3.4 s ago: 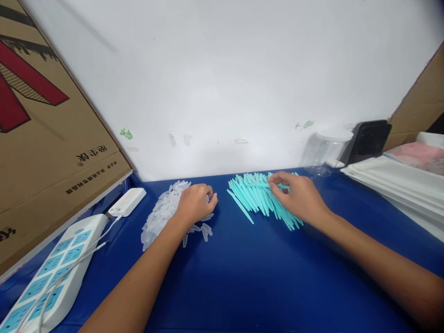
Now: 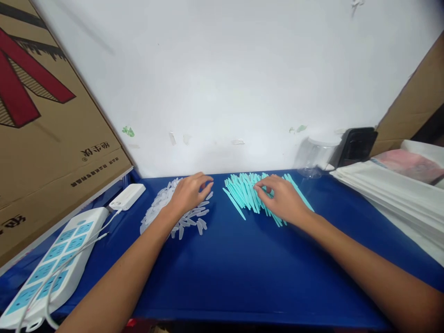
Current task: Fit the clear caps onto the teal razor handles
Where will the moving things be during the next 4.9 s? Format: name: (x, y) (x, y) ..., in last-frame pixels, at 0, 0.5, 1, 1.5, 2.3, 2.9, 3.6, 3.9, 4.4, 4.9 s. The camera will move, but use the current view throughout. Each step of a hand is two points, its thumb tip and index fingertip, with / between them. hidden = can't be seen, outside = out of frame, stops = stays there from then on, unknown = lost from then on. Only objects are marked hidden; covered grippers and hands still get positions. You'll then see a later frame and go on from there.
teal razor handle: (234, 204) (234, 204) (234, 204) (234, 204) (234, 204) (228, 211) (230, 208) (230, 212) (232, 208) (241, 187)
left hand: (212, 182)/(215, 179) (209, 189)/(207, 191) (210, 191)/(208, 193) (212, 194)/(208, 195) (208, 195)/(208, 198) (210, 192)/(209, 194) (208, 191)/(209, 192) (210, 189)/(211, 189) (212, 186)/(213, 187) (212, 183)/(212, 183)
right hand: (259, 188)/(257, 193) (258, 189)/(257, 194) (258, 190)/(256, 196) (264, 185)/(262, 188) (241, 216)/(244, 210) (250, 213)/(249, 217) (253, 208)/(254, 212) (245, 209)/(249, 209) (249, 209)/(250, 213) (258, 188)/(259, 194)

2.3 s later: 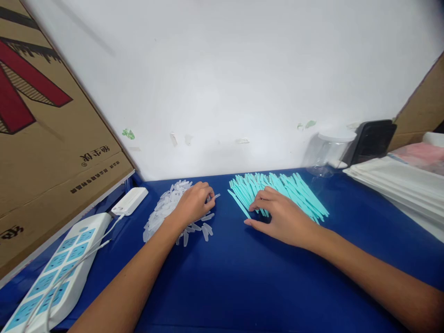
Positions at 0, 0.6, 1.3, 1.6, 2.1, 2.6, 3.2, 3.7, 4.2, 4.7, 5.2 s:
teal razor handle: (241, 206) (234, 215) (236, 212) (236, 216) (237, 212) (247, 189) (249, 185) (249, 183) (247, 184) (242, 184) (242, 184)
clear plastic cap: (216, 196) (216, 193) (215, 191) (216, 191) (217, 189) (217, 187) (217, 185) (218, 185) stops
left hand: (212, 199)/(212, 201) (214, 196)/(213, 197) (212, 194)/(213, 195) (214, 192)/(215, 192) (216, 189)/(217, 190) (216, 187)/(216, 186) (216, 186)/(217, 185) (217, 187)/(218, 185) (214, 183)/(214, 181) stops
right hand: (248, 221)/(251, 214) (257, 217)/(256, 222) (261, 212)/(262, 217) (252, 214)/(256, 213) (257, 213)/(258, 218) (265, 191)/(266, 197) (265, 183)/(265, 185) (266, 182)/(266, 184) (263, 184)/(263, 184) (258, 187)/(260, 189) (258, 188)/(260, 189)

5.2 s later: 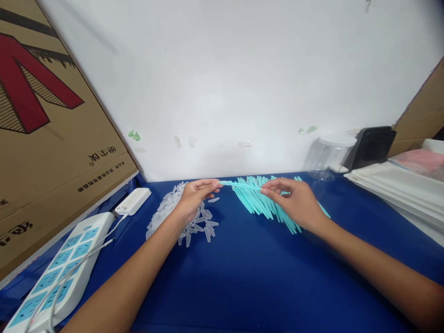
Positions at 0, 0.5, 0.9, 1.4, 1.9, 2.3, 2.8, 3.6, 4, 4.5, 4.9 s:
teal razor handle: (245, 186) (249, 183) (250, 184) (250, 184) (250, 185) (244, 190) (237, 201) (240, 237) stops
clear plastic cap: (221, 183) (219, 181) (219, 180) (219, 181) (220, 182) (222, 186) (222, 188) (228, 214) stops
left hand: (219, 184)/(220, 182) (216, 181)/(216, 179) (216, 182)/(216, 180) (216, 181)/(216, 180) (217, 182)/(218, 181) (219, 184)/(219, 183) (220, 184)/(221, 183) (218, 198)/(216, 196) (215, 198)/(213, 198) (211, 195)/(210, 196) (211, 192)/(210, 196)
right hand: (261, 190)/(263, 191) (268, 184)/(266, 186) (270, 181)/(267, 186) (271, 180)/(269, 185) (270, 181)/(269, 186) (261, 191)/(259, 196) (250, 214)/(246, 210) (258, 209)/(259, 212) (261, 211)/(265, 211) (263, 212)/(267, 217) (264, 208)/(268, 213)

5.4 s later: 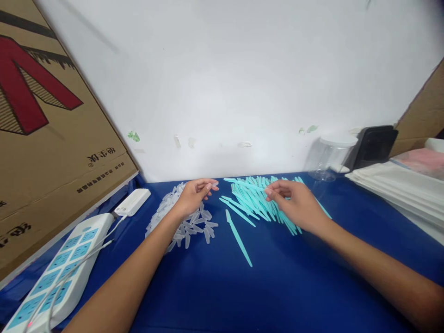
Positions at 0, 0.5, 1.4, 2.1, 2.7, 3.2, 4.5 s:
teal razor handle: (248, 185) (246, 187) (244, 192) (245, 195) (250, 210) (242, 225) (247, 237)
clear plastic cap: (214, 187) (217, 184) (222, 190) (224, 192) (231, 210) (226, 215) (228, 219)
clear plastic cap: hidden hidden hidden hidden hidden (213, 224) (220, 211)
left hand: (215, 185)/(218, 184) (217, 184)/(218, 184) (219, 188)/(219, 190) (221, 191)/(221, 192) (221, 207)/(217, 208) (213, 230)/(210, 222) (220, 210)/(218, 209)
right hand: (266, 190)/(267, 196) (264, 190)/(266, 197) (260, 193)/(262, 202) (258, 196)/(262, 204) (263, 210)/(263, 216) (255, 237)/(245, 229) (260, 219)/(260, 224)

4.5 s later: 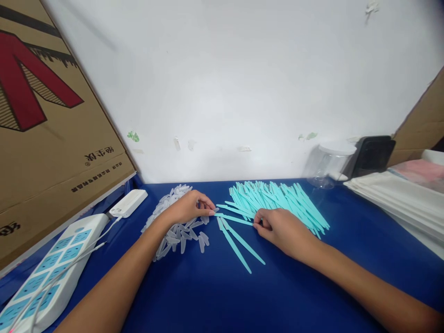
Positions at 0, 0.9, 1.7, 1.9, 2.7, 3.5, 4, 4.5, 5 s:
teal razor handle: (238, 220) (238, 220) (239, 217) (240, 202) (243, 195) stops
clear plastic cap: (218, 215) (220, 214) (220, 211) (215, 199) (216, 192) (216, 194) (214, 191) (214, 190) (217, 193)
left hand: (218, 214)/(216, 212) (220, 215)/(217, 214) (221, 211)/(217, 212) (218, 202)/(216, 201) (213, 192)/(215, 192) (214, 192)/(215, 193) (212, 189)/(213, 190) (212, 189)/(213, 190) (214, 191)/(215, 193)
right hand: (258, 225)/(258, 230) (256, 226)/(258, 231) (257, 222)/(258, 227) (261, 208)/(261, 213) (261, 200)/(263, 206) stops

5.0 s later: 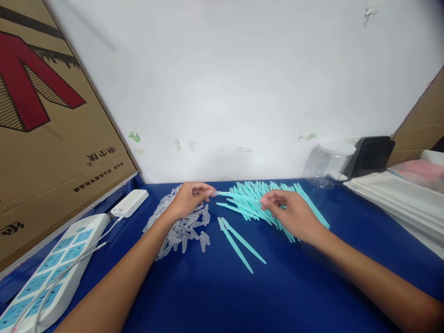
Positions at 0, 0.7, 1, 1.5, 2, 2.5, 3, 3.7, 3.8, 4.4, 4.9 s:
teal razor handle: (243, 197) (242, 199) (242, 202) (241, 205) (245, 220) (245, 230) (251, 236) stops
clear plastic cap: (218, 193) (220, 195) (222, 197) (223, 199) (228, 214) (229, 220) stops
clear plastic cap: hidden hidden hidden hidden hidden hidden (210, 235) (212, 199) (212, 195) (213, 197) (216, 196)
left hand: (215, 191)/(216, 193) (217, 193)/(218, 194) (220, 196)/(221, 197) (221, 197)/(221, 198) (221, 204)/(219, 206) (209, 243)/(209, 235) (212, 239)/(208, 233) (213, 198)/(212, 198) (212, 195)/(212, 196) stops
right hand: (260, 199)/(263, 206) (259, 200)/(262, 208) (258, 202)/(261, 210) (255, 209)/(258, 216) (252, 223)/(258, 232) (250, 234)/(256, 239) (260, 219)/(262, 223) (260, 203)/(264, 212) (259, 203)/(264, 212) stops

